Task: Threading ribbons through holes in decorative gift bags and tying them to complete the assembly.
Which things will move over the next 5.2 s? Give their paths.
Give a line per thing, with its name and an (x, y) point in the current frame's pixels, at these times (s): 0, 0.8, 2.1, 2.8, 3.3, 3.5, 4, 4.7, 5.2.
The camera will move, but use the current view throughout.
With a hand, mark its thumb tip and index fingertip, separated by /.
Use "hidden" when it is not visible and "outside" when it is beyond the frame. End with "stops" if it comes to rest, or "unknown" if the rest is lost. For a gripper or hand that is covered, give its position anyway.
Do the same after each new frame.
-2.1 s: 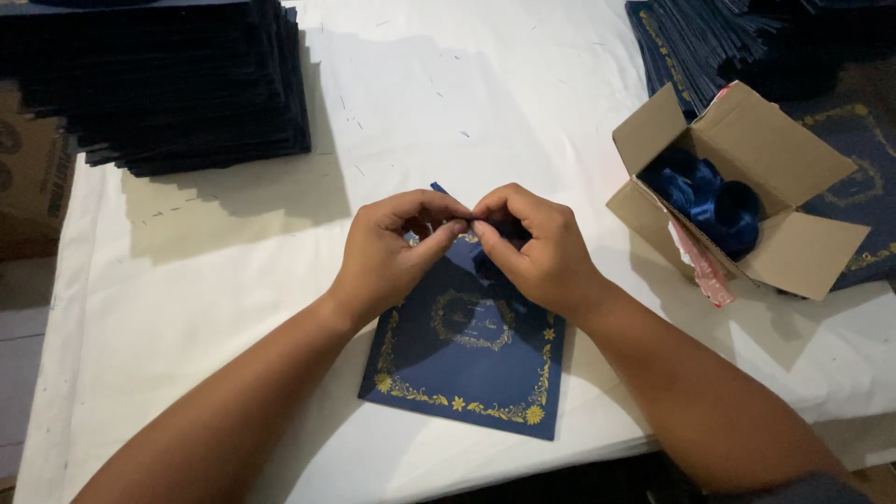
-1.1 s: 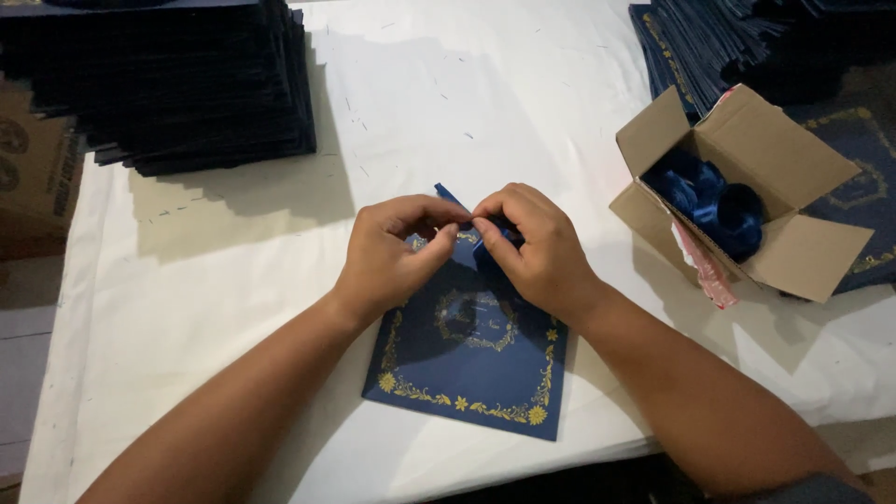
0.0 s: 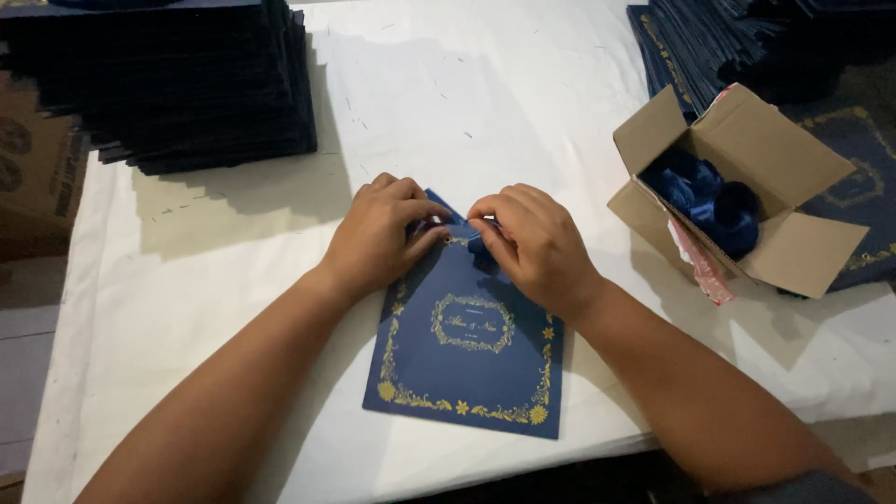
navy gift bag with gold floral border: (470, 326) (492, 311) (507, 315) (509, 321) (509, 325) (510, 326) (513, 330) (501, 337) (501, 350)
blue satin ribbon: (468, 235) (492, 203) (472, 195) (472, 200) (469, 203) (471, 205) (471, 207) (411, 234) (458, 254)
left hand: (443, 227)/(443, 215) (435, 220)/(436, 225) (439, 264)/(450, 251) (438, 279)/(454, 256) (439, 285)/(457, 254) (439, 286)/(460, 253) (439, 285)/(460, 254) (364, 190)/(371, 165) (420, 243)/(392, 257)
right hand: (472, 216)/(469, 218) (453, 239)/(462, 248) (440, 257)/(452, 256) (438, 274)/(451, 274) (438, 273)/(450, 278) (440, 276)/(452, 280) (439, 283)/(447, 276) (440, 292)/(437, 210) (513, 224)/(509, 220)

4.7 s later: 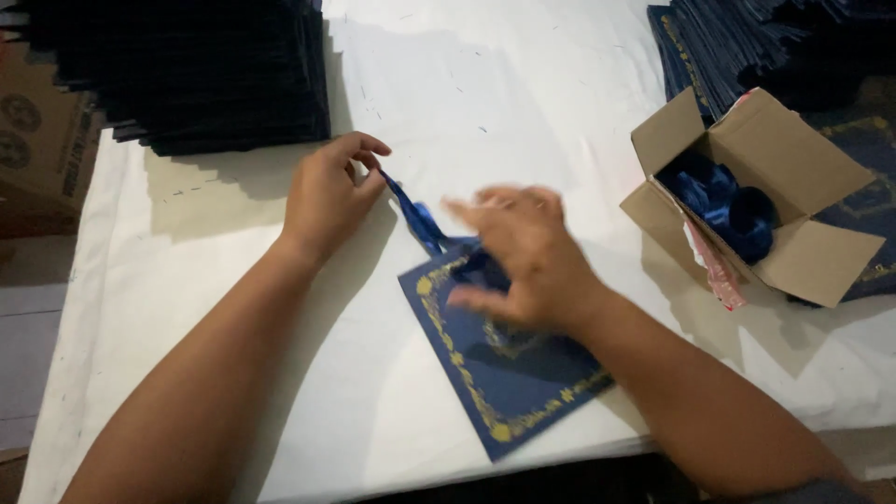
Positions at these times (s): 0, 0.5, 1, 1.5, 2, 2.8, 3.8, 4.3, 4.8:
navy gift bag with gold floral border: (512, 333) (511, 347) (500, 359) (497, 352) (470, 335) (466, 358) (487, 352) (470, 370) (475, 370)
blue satin ribbon: (424, 227) (471, 248) (463, 248) (464, 238) (468, 226) (466, 214) (464, 219) (459, 212) (462, 199)
left hand: (380, 181)/(388, 155) (433, 236)/(404, 249) (445, 212)/(463, 197) (462, 229)/(423, 225) (442, 210)/(426, 218) (440, 193)/(428, 199) (441, 218)/(425, 213) (446, 168)/(448, 171) (444, 154)/(449, 142)
right hand: (455, 286)/(455, 203) (527, 221)/(524, 216) (463, 259)/(471, 243) (487, 206)/(488, 209) (495, 196)/(515, 207) (488, 204)/(495, 201) (486, 199)/(496, 188) (479, 182)/(478, 161) (472, 156)/(471, 162)

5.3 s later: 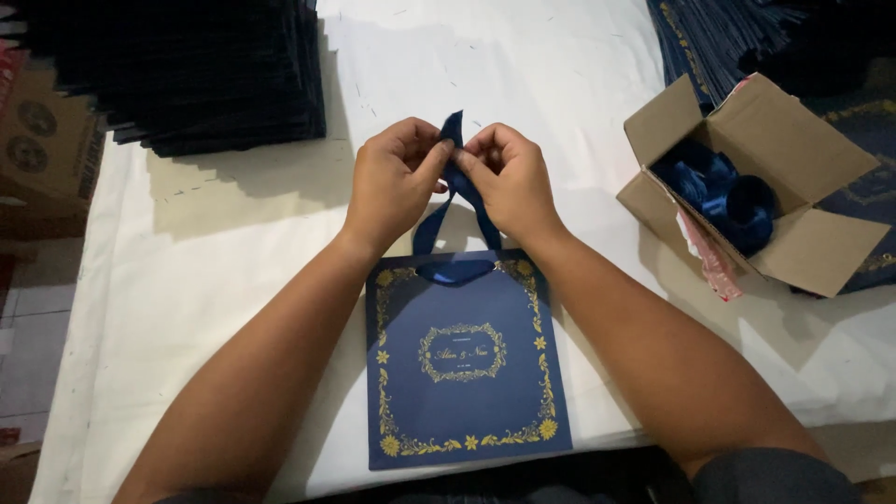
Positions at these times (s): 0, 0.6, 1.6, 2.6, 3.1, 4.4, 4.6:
navy gift bag with gold floral border: (463, 356) (463, 356) (463, 356) (463, 356) (463, 356) (464, 320) (464, 317)
blue satin ribbon: (458, 193) (461, 193) (461, 195) (459, 199) (455, 199) (437, 181) (436, 181)
left hand: (448, 147)/(451, 145) (433, 130)/(444, 126) (452, 156)/(463, 137) (457, 159)/(463, 152) (444, 140)/(456, 140) (405, 101)/(422, 98) (405, 100)/(423, 97)
right hand: (459, 155)/(464, 154) (454, 146)/(457, 147) (449, 158)/(451, 158) (447, 169)/(448, 168) (444, 178)/(446, 177) (445, 189)/(454, 176) (446, 187)/(454, 170)

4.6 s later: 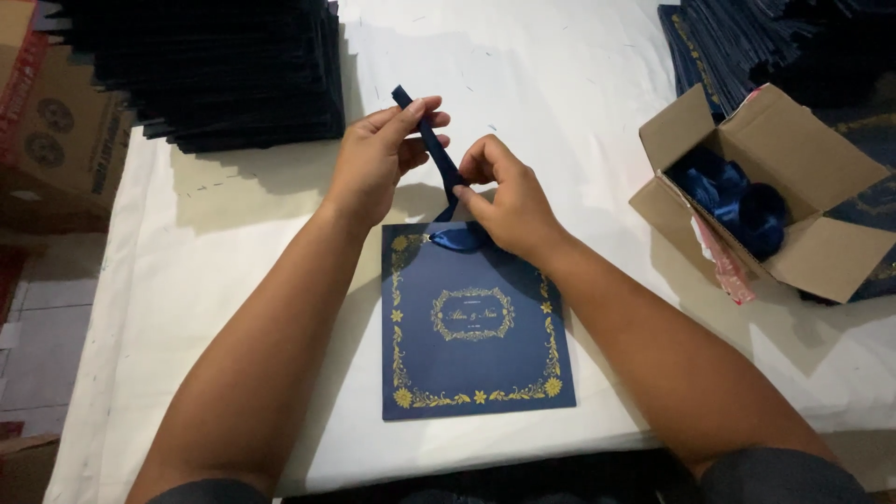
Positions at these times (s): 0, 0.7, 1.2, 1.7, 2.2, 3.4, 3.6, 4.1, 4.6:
navy gift bag with gold floral border: (473, 316) (476, 312) (478, 308) (477, 284) (480, 278) (471, 293) (471, 293) (473, 288) (473, 284)
blue satin ribbon: (449, 182) (464, 181) (455, 168) (457, 157) (464, 166) (451, 184) (453, 182) (460, 177) (464, 177)
left hand: (422, 103)/(439, 101) (455, 111)/(467, 109) (429, 103)/(448, 108) (419, 104)/(435, 107) (449, 179)/(451, 107) (446, 198)/(450, 105) (454, 193)/(467, 85) (457, 163)/(450, 70) (456, 166)/(467, 91)
right hand: (459, 189)/(466, 172) (459, 161)/(473, 156) (457, 176)/(466, 172) (479, 176)/(460, 182) (458, 171)/(467, 179) (457, 189)/(460, 199) (460, 188)/(463, 192) (469, 169)/(478, 182) (471, 169)/(476, 180)

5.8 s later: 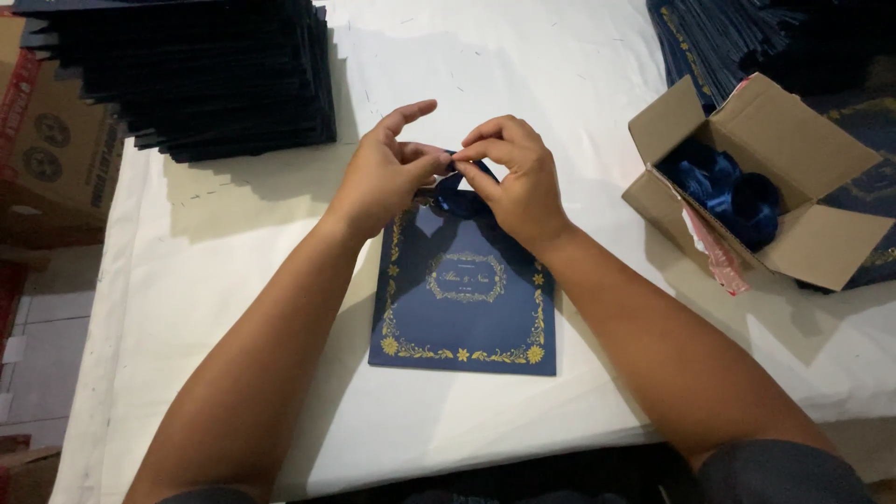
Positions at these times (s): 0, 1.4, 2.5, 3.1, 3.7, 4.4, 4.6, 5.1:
blue satin ribbon: (454, 185) (460, 181) (456, 175) (458, 179) (472, 177) (476, 180) (473, 179) (468, 177)
left hand: (445, 165)/(433, 107) (462, 165)/(462, 147) (438, 133)/(448, 143) (444, 156)/(462, 108) (474, 168)/(475, 156) (465, 155)/(466, 145) (466, 158)/(467, 147) (469, 158)/(479, 165)
right hand: (456, 158)/(455, 158) (471, 153)/(468, 152) (464, 164)/(465, 144) (457, 155)/(459, 157) (467, 155)/(469, 147) (467, 138)/(470, 138) (472, 134)/(474, 137) (475, 132)/(476, 135)

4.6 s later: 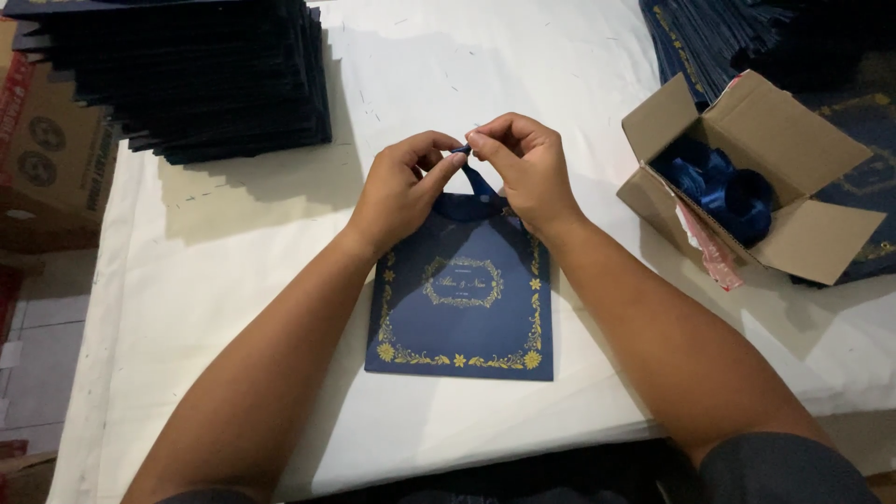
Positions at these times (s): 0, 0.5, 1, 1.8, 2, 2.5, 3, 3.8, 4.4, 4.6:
left hand: (462, 158)/(462, 147) (465, 158)/(474, 165) (458, 158)/(478, 162) (461, 170)/(467, 176) (457, 172)/(463, 176) (453, 170)/(460, 175) (460, 152)/(458, 154) (459, 152)/(462, 153) (458, 155)/(463, 163) (453, 154)/(451, 154)
right hand: (467, 134)/(469, 137) (470, 132)/(471, 135) (471, 131)/(470, 132) (458, 168)/(469, 159) (462, 167)/(472, 159) (471, 158)/(477, 154) (464, 151)/(488, 117) (468, 145)/(470, 148) stops

